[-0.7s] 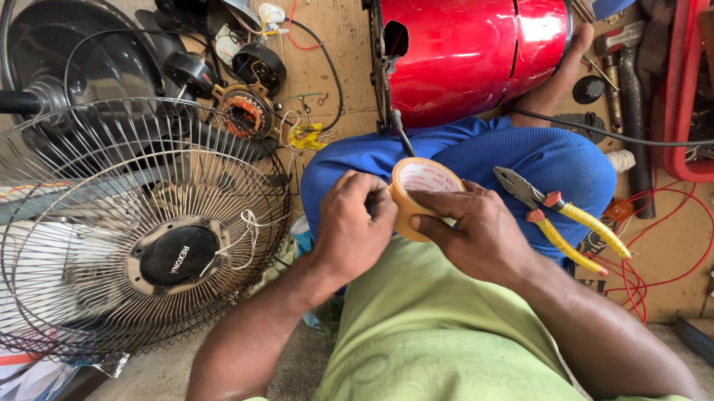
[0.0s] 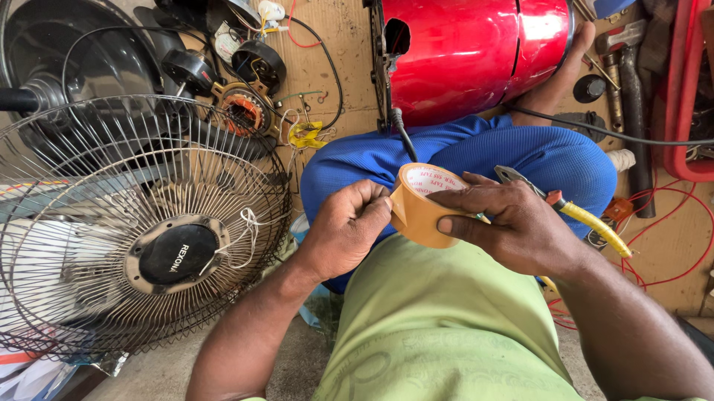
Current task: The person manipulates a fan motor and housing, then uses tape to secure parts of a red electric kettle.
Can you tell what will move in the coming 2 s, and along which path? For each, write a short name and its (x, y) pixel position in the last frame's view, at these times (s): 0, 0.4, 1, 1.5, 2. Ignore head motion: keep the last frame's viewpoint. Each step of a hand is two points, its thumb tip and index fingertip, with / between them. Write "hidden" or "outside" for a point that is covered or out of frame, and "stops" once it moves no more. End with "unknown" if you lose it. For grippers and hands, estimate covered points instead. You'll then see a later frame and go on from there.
roll of brown packing tape: (431, 205) (434, 209) (446, 198) (442, 189) (444, 198)
left hand: (388, 203)/(393, 212) (389, 207)/(395, 216) (399, 201)/(408, 207) (414, 213)/(412, 194) (408, 208)/(405, 210)
right hand: (441, 228)/(425, 199) (451, 232)/(434, 204) (457, 222)/(440, 192) (451, 207)/(442, 180) (461, 205)/(449, 181)

